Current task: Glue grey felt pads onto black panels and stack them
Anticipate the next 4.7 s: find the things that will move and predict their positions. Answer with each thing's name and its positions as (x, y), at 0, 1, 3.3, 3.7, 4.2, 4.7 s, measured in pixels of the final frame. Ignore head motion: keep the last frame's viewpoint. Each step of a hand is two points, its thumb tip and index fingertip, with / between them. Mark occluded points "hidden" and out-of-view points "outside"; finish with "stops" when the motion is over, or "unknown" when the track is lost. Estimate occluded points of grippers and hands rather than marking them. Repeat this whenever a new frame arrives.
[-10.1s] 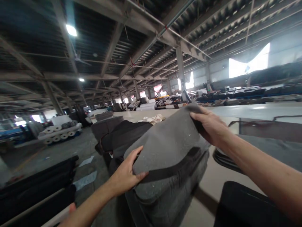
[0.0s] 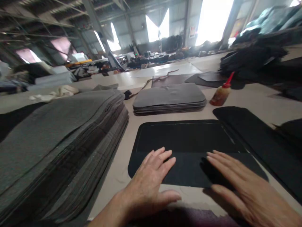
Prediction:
glue bottle with red nozzle: (221, 95) (221, 95) (178, 146) (160, 159) (150, 161) (144, 164)
left hand: (178, 197)/(174, 161) (173, 193)/(176, 161) (140, 177)/(133, 149) (141, 180)/(135, 150) (142, 180)/(135, 151) (136, 176)/(137, 153)
right hand: (217, 187)/(209, 162) (242, 185)/(251, 164) (176, 155)/(175, 139) (155, 164)/(155, 153) (147, 163)/(146, 157) (145, 164)/(141, 170)

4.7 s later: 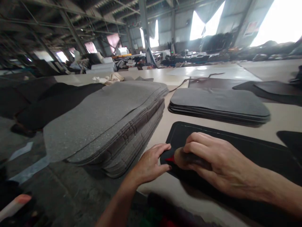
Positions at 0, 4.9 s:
left hand: (169, 167)/(172, 147) (163, 171)/(169, 147)

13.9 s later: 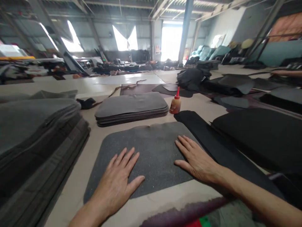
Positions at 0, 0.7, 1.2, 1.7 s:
left hand: (141, 174)/(139, 154) (142, 153)/(145, 146) (156, 156)/(155, 140) (138, 141)/(130, 131)
right hand: (174, 161)/(175, 141) (184, 137)/(180, 134) (161, 140)/(157, 141) (160, 135)/(162, 125)

